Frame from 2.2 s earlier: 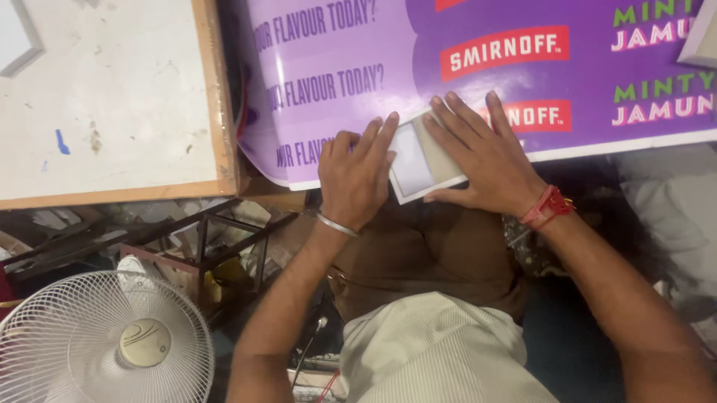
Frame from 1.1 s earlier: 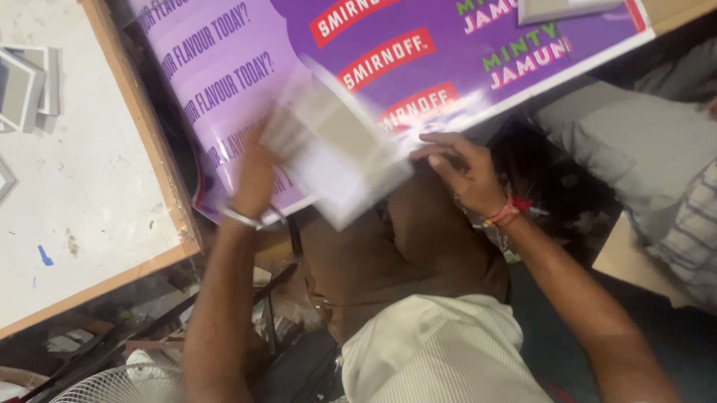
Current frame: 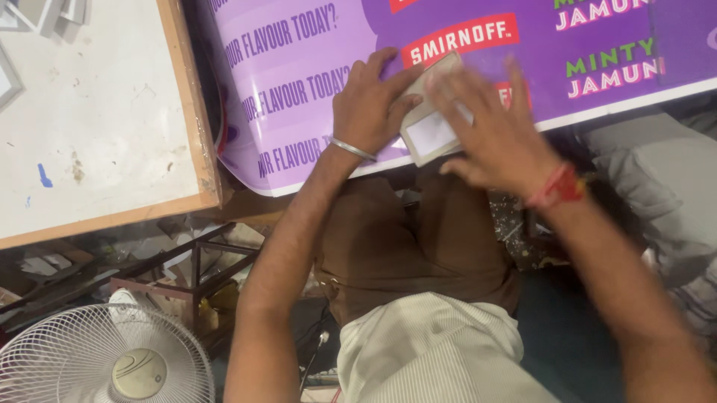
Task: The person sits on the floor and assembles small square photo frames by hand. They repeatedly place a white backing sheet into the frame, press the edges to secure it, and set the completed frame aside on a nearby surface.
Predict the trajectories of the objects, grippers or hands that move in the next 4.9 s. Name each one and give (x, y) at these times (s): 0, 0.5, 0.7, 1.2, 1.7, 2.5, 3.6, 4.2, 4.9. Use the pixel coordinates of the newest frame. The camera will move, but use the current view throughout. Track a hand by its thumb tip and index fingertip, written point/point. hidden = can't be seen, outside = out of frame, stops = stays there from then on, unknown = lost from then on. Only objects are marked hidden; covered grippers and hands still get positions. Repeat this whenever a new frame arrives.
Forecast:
small white square photo frame: (439, 110) (419, 130) (422, 129) (418, 127) (424, 131) (435, 126) (423, 117) (431, 129) (429, 125)
left hand: (414, 102)/(418, 70) (427, 138)/(384, 90) (430, 138)/(379, 103) (420, 146)/(360, 110) (394, 137)/(360, 90) (433, 137)/(408, 87) (402, 113)/(370, 55) (423, 133)/(436, 82) (401, 127)/(360, 87)
right hand: (443, 169)/(430, 85) (460, 148)/(422, 79) (455, 141)/(421, 79) (442, 158)/(425, 80) (416, 232)/(417, 159) (458, 155)/(432, 94) (447, 189)/(453, 99) (471, 152)/(435, 100) (470, 156)/(436, 80)

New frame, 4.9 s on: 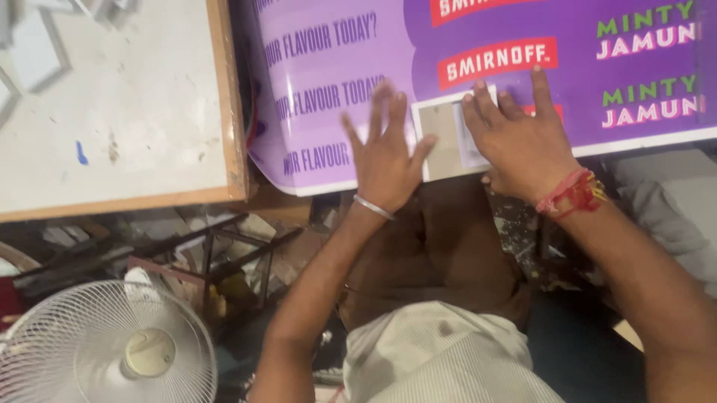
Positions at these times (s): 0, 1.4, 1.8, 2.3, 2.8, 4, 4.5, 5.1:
small white square photo frame: (457, 134) (424, 142) (435, 136) hidden hidden hidden hidden hidden
left hand: (431, 135)/(395, 90) (434, 152)/(380, 116) (447, 185)/(405, 105) (408, 108)/(382, 2) (424, 175)/(401, 110) (510, 177)/(460, 79) (507, 183)/(439, 104) (495, 198)/(448, 149)
right hand: (497, 171)/(473, 91) (442, 182)/(437, 98) (435, 191)/(447, 101) (565, 102)/(595, 47) unknown

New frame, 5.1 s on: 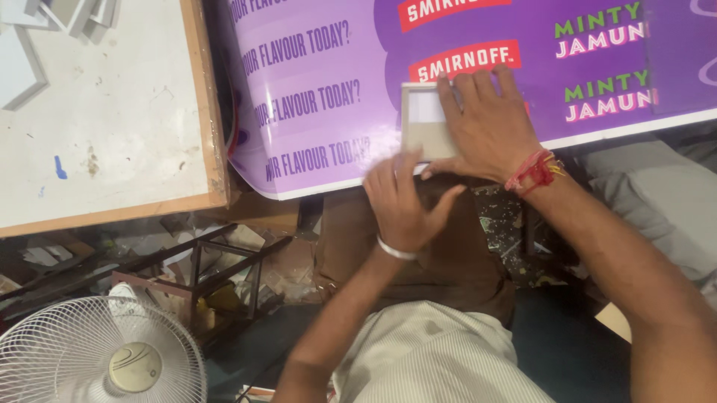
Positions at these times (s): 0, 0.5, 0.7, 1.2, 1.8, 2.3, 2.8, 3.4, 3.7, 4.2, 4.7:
small white square photo frame: (440, 121) (421, 128) (430, 129) (430, 130) (434, 129) (447, 133) (431, 157) (416, 150) (414, 150) (432, 166) (440, 163)
left hand: (462, 185)/(413, 139) (412, 122)/(354, 68) (392, 112)/(380, 54) (441, 149)/(377, 109) (438, 148)/(425, 78) (449, 153)/(398, 95) (403, 138)/(395, 78) (398, 151)/(368, 112) (366, 137)/(356, 85) (381, 160)/(388, 111) (376, 160)/(390, 146)
right hand: (428, 173)/(450, 78) (440, 179)/(436, 148) (452, 166)/(430, 117) (453, 163)/(421, 79) (464, 151)/(447, 79) (460, 145)/(441, 82) (458, 201)/(440, 101) (453, 188)/(403, 112) (442, 185)/(404, 103) (451, 132)/(442, 118) (457, 114)/(444, 121)

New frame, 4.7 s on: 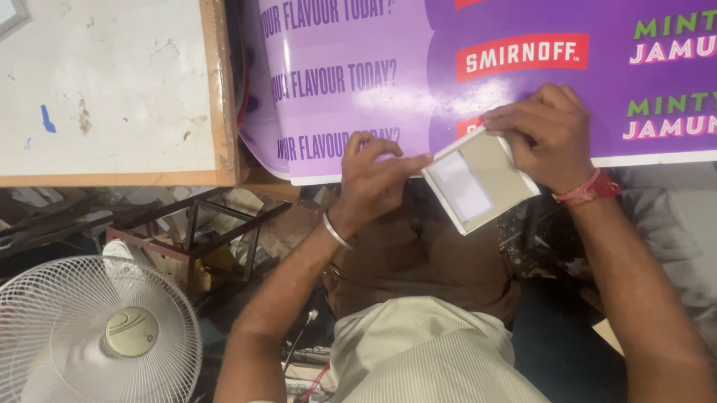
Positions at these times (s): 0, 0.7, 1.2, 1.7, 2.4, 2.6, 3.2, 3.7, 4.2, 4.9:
small white square photo frame: (481, 178) (477, 162) (472, 163) (466, 164) (469, 150) (470, 159) (465, 155) (474, 152) (454, 151) (481, 148)
left hand: (409, 164)/(430, 154) (406, 144)/(419, 145) (419, 148)/(417, 121) (470, 115)/(458, 111) (464, 98)/(452, 91) (444, 118)/(430, 73) (455, 184)/(423, 147) (432, 128)/(450, 90) (410, 127)/(409, 90) (420, 131)/(424, 77)
right hand: (507, 122)/(492, 129) (474, 120)/(499, 118) (487, 104)/(499, 122) (480, 106)/(499, 124) (497, 97)/(505, 112) (503, 98)/(507, 114) (495, 143)/(511, 168) (487, 195)/(491, 134) (489, 184)/(462, 91) (514, 106)/(500, 79)

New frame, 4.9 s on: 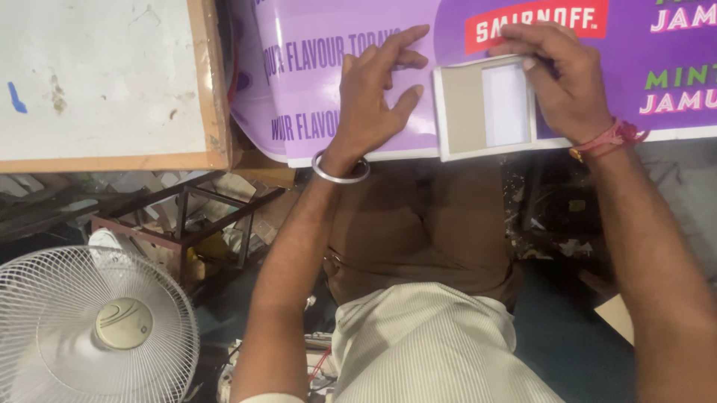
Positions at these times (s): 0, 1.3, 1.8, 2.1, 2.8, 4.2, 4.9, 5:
small white square photo frame: (486, 107) (475, 117) (481, 132) (476, 129) (464, 130) (461, 275) hidden hidden
left hand: (420, 91)/(424, 28) (414, 104)/(423, 94) (401, 140)/(421, 117) (420, 103)/(413, 94) (416, 105)/(408, 108) (440, 296)/(498, 227) (493, 172)/(512, 131) (486, 175)/(501, 140)
right hand: (521, 58)/(506, 28) (515, 66)/(506, 52) (506, 82)/(495, 89) (510, 81)/(493, 91) (518, 83)/(499, 94) (555, 68)/(556, 71) (548, 83)/(535, 79) (548, 84)/(535, 80)

